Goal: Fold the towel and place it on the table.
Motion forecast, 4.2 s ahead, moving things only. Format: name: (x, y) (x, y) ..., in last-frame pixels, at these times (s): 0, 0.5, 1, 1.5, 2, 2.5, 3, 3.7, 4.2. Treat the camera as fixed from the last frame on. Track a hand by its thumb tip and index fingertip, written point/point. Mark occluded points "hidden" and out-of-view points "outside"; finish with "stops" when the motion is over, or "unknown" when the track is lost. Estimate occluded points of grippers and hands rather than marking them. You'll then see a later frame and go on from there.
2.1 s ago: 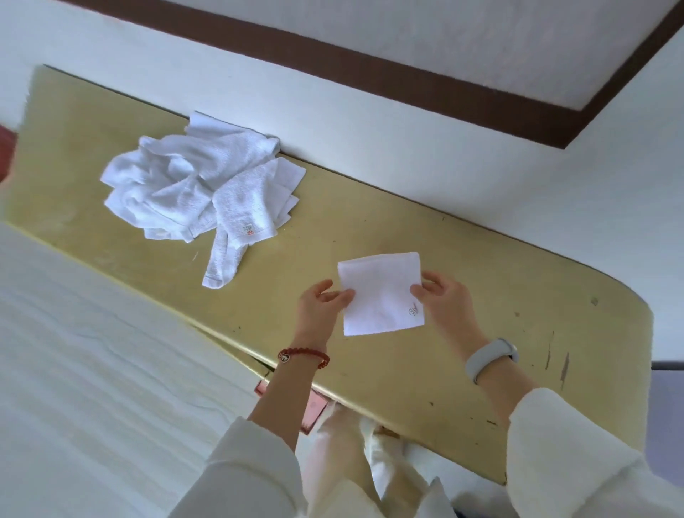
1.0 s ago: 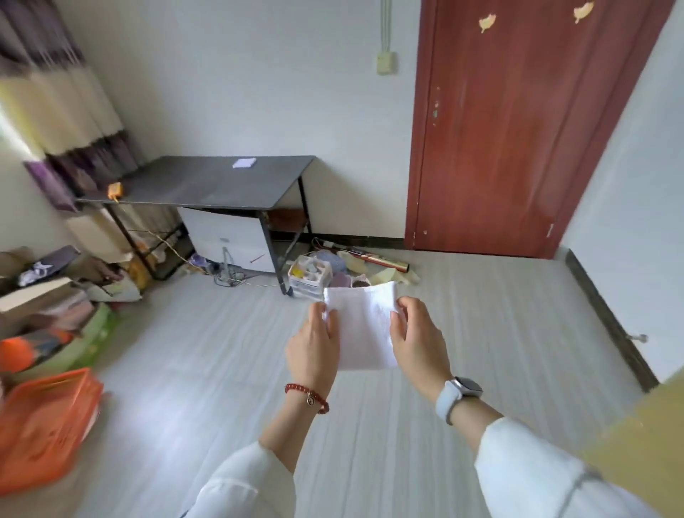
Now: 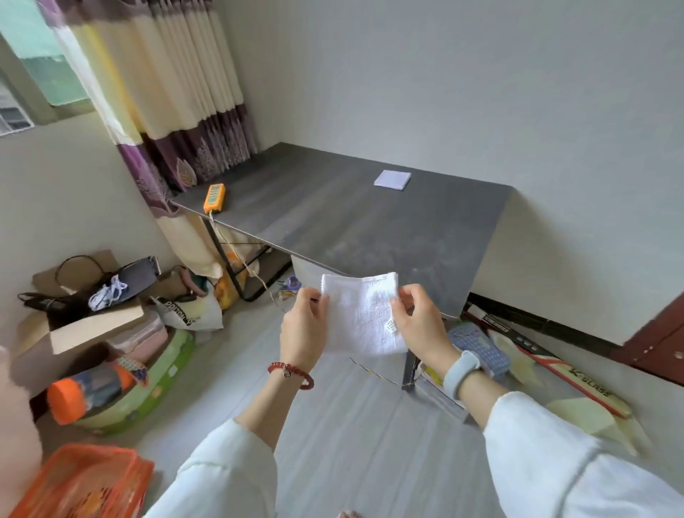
small white towel with tag: (362, 314) (397, 213) (426, 179) (426, 185) (417, 147) hidden hidden hidden hidden
left hand: (323, 294)/(322, 299) (377, 206)/(378, 207) (415, 174)/(413, 178) (421, 186)/(420, 178) (415, 150)/(419, 147) (566, 266)/(582, 272) unknown
right hand: (394, 296)/(394, 295) (419, 211)/(418, 211) (443, 182)/(444, 184) (436, 191)/(443, 187) (443, 157)/(444, 156) (600, 348)/(603, 347) unknown

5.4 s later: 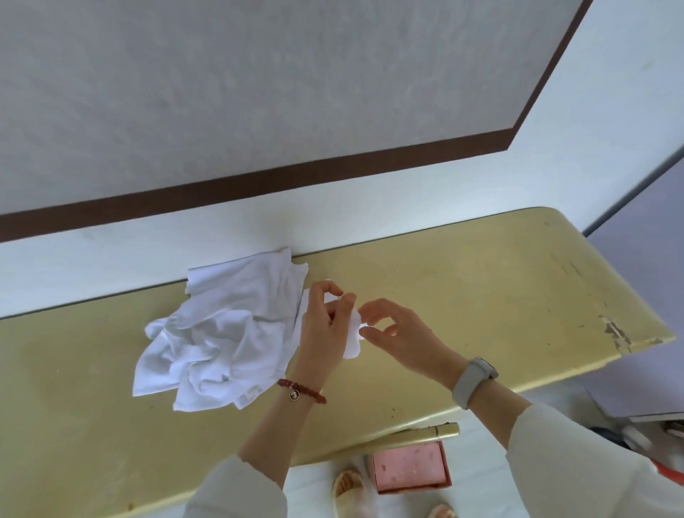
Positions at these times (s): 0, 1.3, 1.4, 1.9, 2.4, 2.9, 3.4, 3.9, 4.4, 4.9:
small white towel: (344, 326) (523, 251) (542, 232) (572, 210) (555, 256) (554, 295) (531, 296) (527, 296) stops
left hand: (349, 293)/(344, 296) (520, 231)/(514, 242) (518, 224)/(514, 233) (532, 158)/(538, 162) (533, 282)/(534, 283) (512, 276)/(512, 276) (482, 267)/(480, 268) (507, 265)/(499, 270) (501, 266)/(494, 271) (489, 261)/(483, 265)
right hand: (361, 327)/(355, 317) (667, 155)/(658, 169) outside/(678, 166) (682, 133)/(672, 135) (637, 256)/(629, 261) (620, 273)/(612, 276) (579, 256)/(574, 260) (547, 260)/(536, 262) (535, 262)/(534, 265) (535, 261)/(528, 263)

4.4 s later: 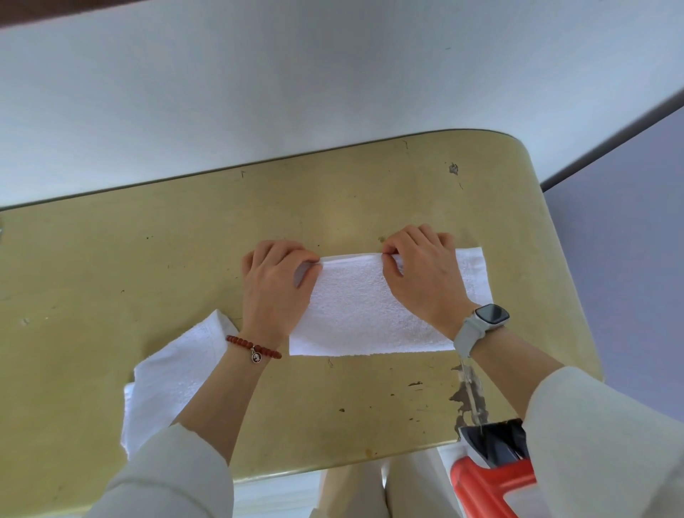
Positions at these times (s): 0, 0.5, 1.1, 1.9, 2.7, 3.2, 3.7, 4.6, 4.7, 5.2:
small white towel: (374, 303) (374, 302) (371, 302) (317, 296) (315, 292) (323, 313) (321, 308) (314, 285) (315, 285) (307, 288)
left hand: (317, 260)/(315, 262) (309, 243)/(306, 246) (346, 302)/(327, 267) (323, 326)/(322, 319) (346, 384)/(344, 374) (320, 381)/(326, 386) (279, 308)/(289, 329) (259, 266)/(263, 286) (260, 267)/(266, 287) (285, 311)/(270, 292)
right hand: (392, 252)/(390, 257) (394, 250)/(381, 251) (370, 298)/(364, 262) (418, 348)/(408, 348) (414, 355)/(406, 351) (405, 367)/(403, 357) (364, 262)/(369, 267) (334, 220)/(351, 234) (332, 222)/(352, 237) (322, 293)/(301, 269)

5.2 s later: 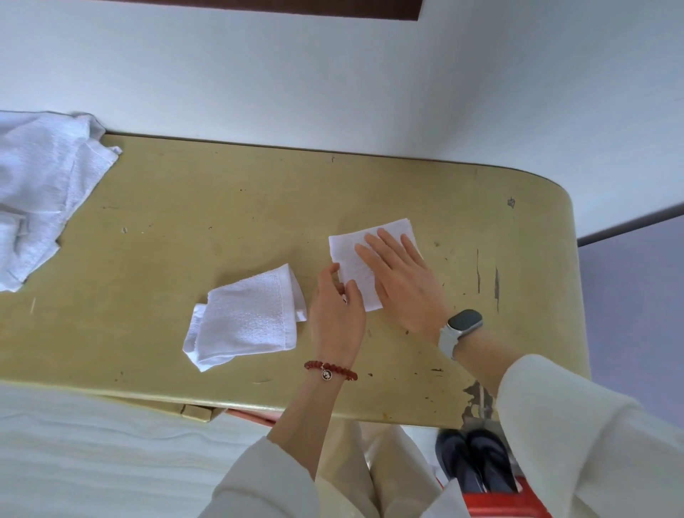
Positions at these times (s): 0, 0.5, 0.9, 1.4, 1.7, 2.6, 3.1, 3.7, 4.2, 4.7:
small white towel: (369, 265) (369, 265) (376, 264) (384, 263) (383, 263) (380, 257) (394, 235) outside hidden hidden
left hand: (348, 278)/(336, 260) (351, 285)/(347, 259) (372, 271)/(341, 236) (358, 275)/(342, 248) (358, 286)/(343, 256) (340, 255)/(323, 233) (337, 220)/(349, 227) outside unknown
right hand: (381, 272)/(365, 249) (383, 266)/(376, 248) (392, 266)/(394, 239) (418, 242)/(424, 247) (413, 237)/(420, 240) (416, 227)/(405, 224) (439, 196)/(428, 191) outside unknown

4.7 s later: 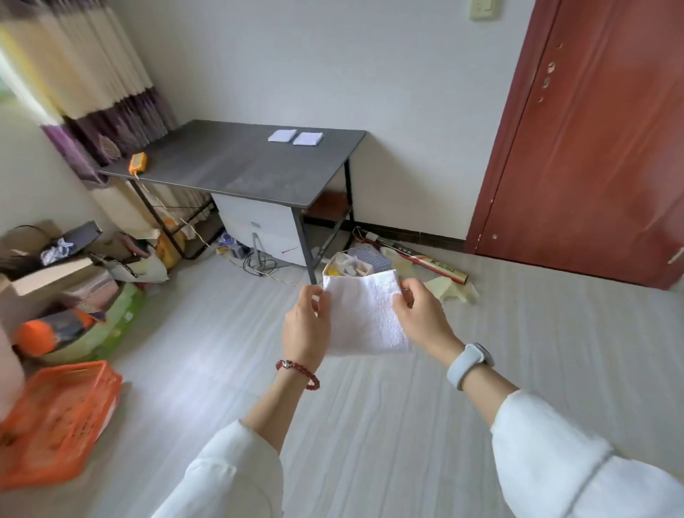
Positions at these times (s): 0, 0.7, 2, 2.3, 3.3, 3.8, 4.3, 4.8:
small white towel: (363, 313) (248, 169) (278, 126) (283, 131) (283, 134) (283, 134) hidden hidden
left hand: (322, 290)/(323, 293) (227, 161)/(229, 165) (270, 122)/(272, 125) (275, 127)/(276, 131) (276, 125)/(276, 122) (302, 110)/(308, 110) (352, 208)/(365, 213) (559, 435)/(581, 461)
right hand: (396, 291)/(395, 291) (265, 164)/(266, 165) (289, 122)/(290, 124) (294, 126)/(295, 128) (288, 121)/(292, 121) (315, 117)/(316, 119) (337, 249)/(346, 252) outside

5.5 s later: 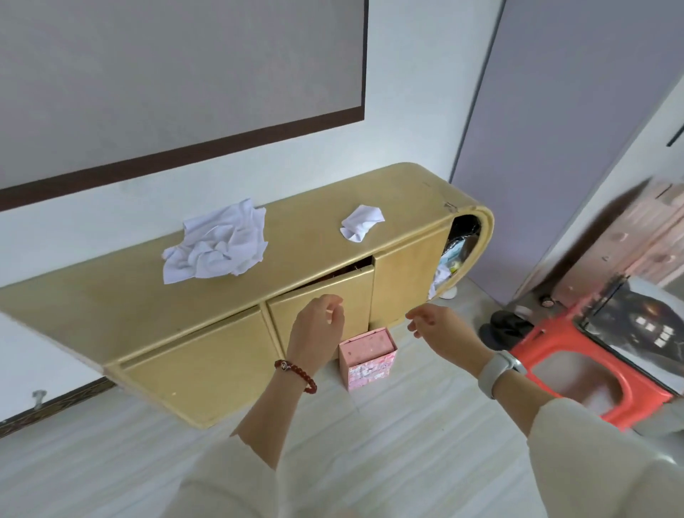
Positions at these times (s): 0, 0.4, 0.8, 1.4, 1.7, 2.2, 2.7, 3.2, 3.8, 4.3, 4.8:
small white towel: (361, 222) (361, 222) (361, 216) (384, 185) (391, 149) (377, 142) (371, 128) (399, 208) (394, 205) (390, 213) (391, 213)
left hand: (337, 305)/(342, 298) (350, 232)/(352, 232) (367, 223)/(363, 217) (364, 164)/(370, 158) (375, 132)/(374, 127) (346, 112)/(351, 110) (341, 120)/(345, 115) (381, 225)/(384, 222) (358, 200)/(359, 201) (356, 207)/(355, 207) (355, 207)/(354, 208)
right hand: (418, 317)/(404, 318) (402, 235)/(393, 236) (402, 218)/(395, 221) (387, 163)/(390, 168) (383, 126)/(389, 127) (391, 125)/(392, 130) (398, 111)/(393, 114) (434, 203)/(430, 208) (413, 179)/(412, 183) (403, 185)/(403, 188) (404, 185)/(404, 186)

